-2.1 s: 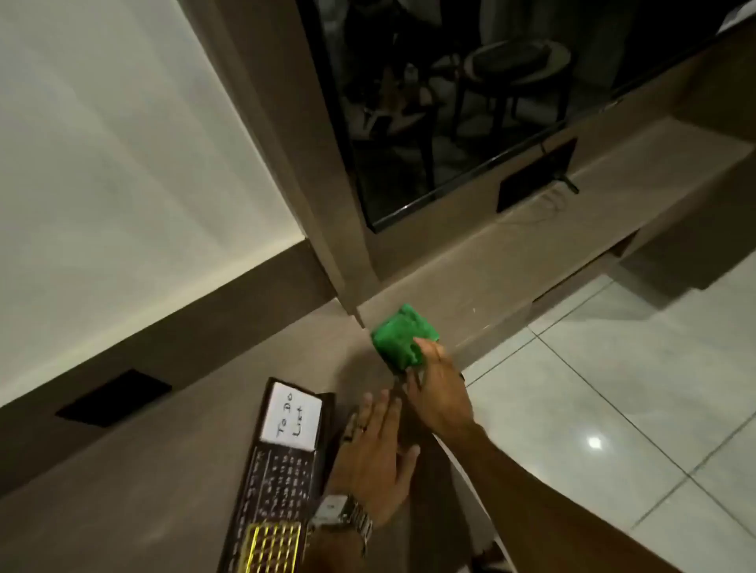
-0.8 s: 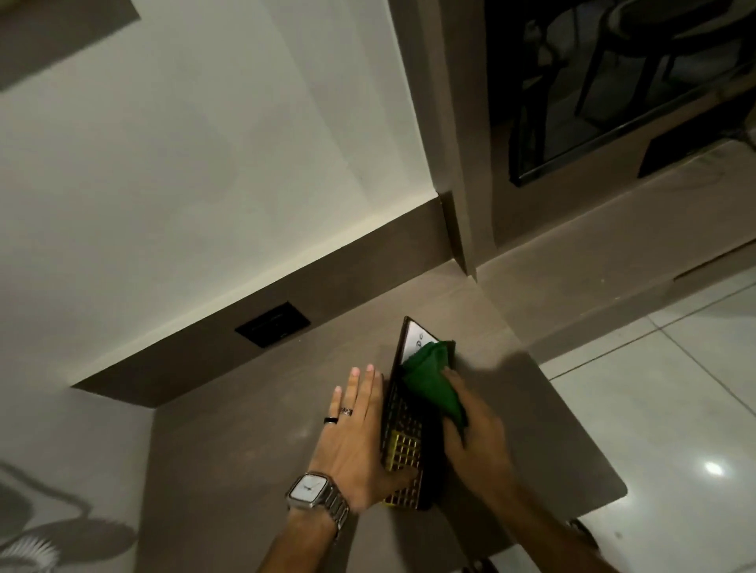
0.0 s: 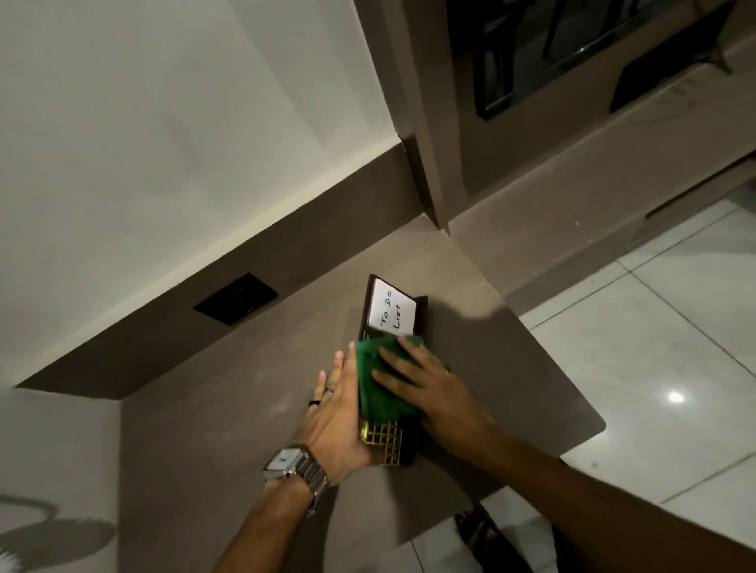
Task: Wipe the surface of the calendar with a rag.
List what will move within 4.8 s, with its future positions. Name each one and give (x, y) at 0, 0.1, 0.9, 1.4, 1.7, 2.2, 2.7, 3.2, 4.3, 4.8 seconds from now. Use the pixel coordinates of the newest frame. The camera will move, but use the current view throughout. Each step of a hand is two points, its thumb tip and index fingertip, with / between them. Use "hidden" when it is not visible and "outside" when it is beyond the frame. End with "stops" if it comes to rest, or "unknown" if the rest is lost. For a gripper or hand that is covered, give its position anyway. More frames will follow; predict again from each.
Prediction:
green rag: (386, 378) (391, 353) (395, 289) (422, 352) (426, 293) (423, 282) (422, 290) (418, 309) (415, 329) (412, 320)
left hand: (408, 455)/(344, 340) (405, 455)/(345, 340) (404, 460)/(346, 338) (404, 460)/(344, 341) (408, 459)/(344, 339) (407, 456)/(344, 339) (407, 449)/(342, 339) (406, 450)/(343, 339) (414, 441)/(346, 336) (412, 439)/(344, 337)
right hand: (414, 400)/(374, 364) (425, 369)/(388, 330) (429, 313)/(398, 275) (447, 382)/(413, 339) (446, 315)/(423, 276) (441, 311)/(429, 263) (438, 325)/(429, 272) (432, 339)/(423, 287) (423, 377)/(418, 317) (423, 356)/(412, 302)

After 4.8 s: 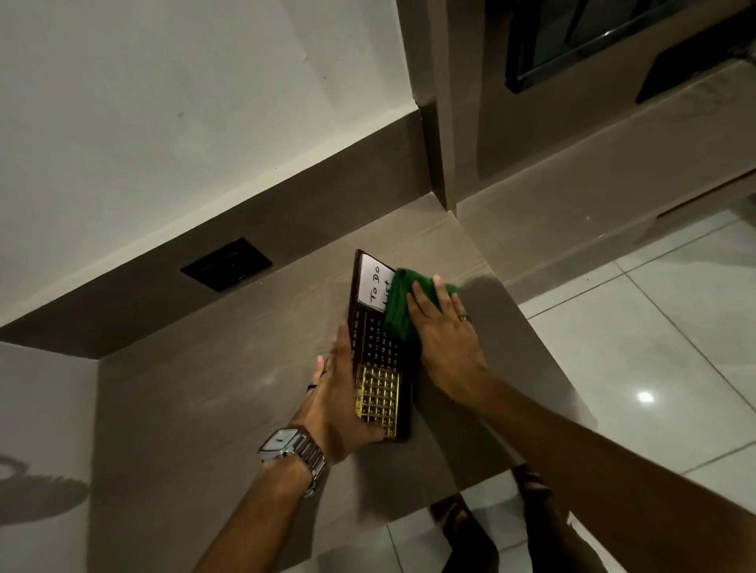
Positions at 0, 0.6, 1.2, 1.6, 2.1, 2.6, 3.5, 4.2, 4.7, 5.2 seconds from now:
green rag: (412, 302) (410, 350) (430, 355) (373, 360) (375, 393) (372, 385) (404, 372) (379, 239) (386, 244) (418, 297)
left hand: (403, 425)/(342, 314) (403, 425)/(339, 313) (384, 414)/(315, 339) (382, 423)/(361, 371) (387, 414)/(348, 376) (381, 427)/(352, 373) (369, 425)/(342, 364) (357, 412)/(333, 320) stops
right hand: (419, 340)/(414, 285) (417, 390)/(406, 336) (450, 395)/(438, 333) (398, 397)/(376, 341) (410, 426)/(368, 379) (399, 416)/(362, 373) (428, 401)/(394, 357) (400, 278)/(382, 229) (401, 285)/(393, 235) (436, 331)/(432, 283)

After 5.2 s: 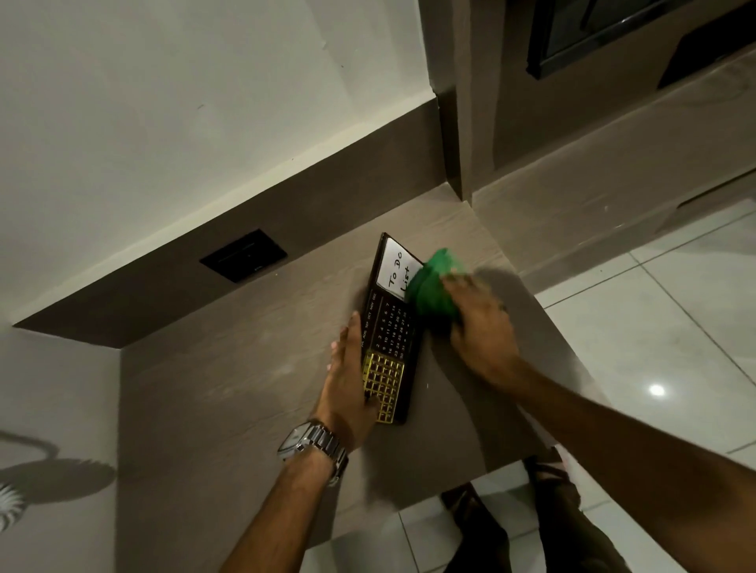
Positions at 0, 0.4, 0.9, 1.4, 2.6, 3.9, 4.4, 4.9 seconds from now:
green rag: (435, 287) (443, 266) (430, 313) (430, 296) (427, 269) (436, 384) (392, 348) (394, 330)
left hand: (375, 398)/(351, 310) (377, 398)/(354, 307) (380, 396)/(355, 307) (379, 398)/(357, 305) (379, 397)/(353, 305) (392, 388)/(348, 305) (380, 412)/(359, 323) (375, 402)/(365, 323)
right hand: (452, 321)/(448, 273) (450, 296)/(454, 258) (456, 343)/(425, 310) (454, 339)/(433, 291) (443, 309)/(426, 282) (459, 417)/(441, 373) (416, 395)/(396, 337) (412, 375)/(382, 320)

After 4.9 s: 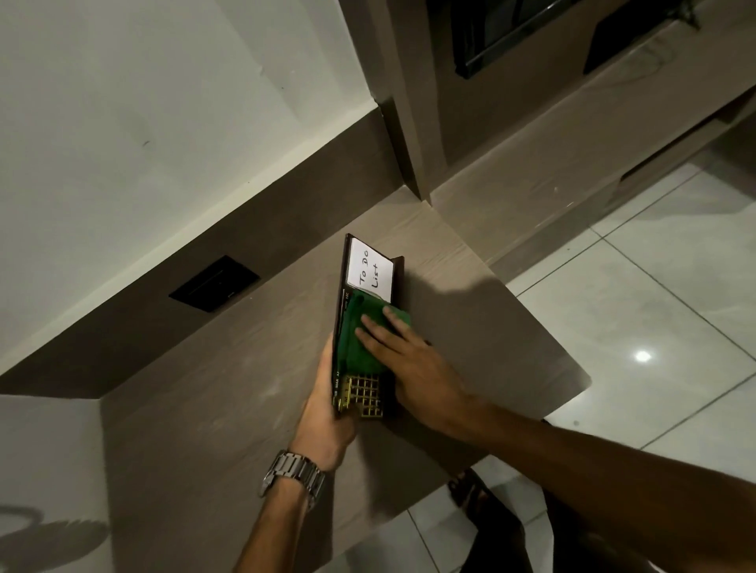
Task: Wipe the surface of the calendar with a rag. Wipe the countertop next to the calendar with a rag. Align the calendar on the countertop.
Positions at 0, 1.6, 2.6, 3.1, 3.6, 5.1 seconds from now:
green rag: (370, 334) (404, 303) (432, 386) (514, 211) (487, 209) (459, 228)
dark desk calendar with to-do note: (366, 328) (367, 328) (368, 327) (361, 332) (361, 332) (328, 349)
left hand: (361, 408)/(341, 332) (361, 404)/(323, 330) (367, 384)/(314, 319) (491, 311)/(450, 276) (488, 318)/(448, 282) (291, 396)/(219, 407)
right hand: (394, 376)/(356, 326) (419, 337)/(387, 300) (467, 397)/(431, 373) (521, 230)/(517, 199) (473, 243)/(465, 219) (385, 304)/(384, 304)

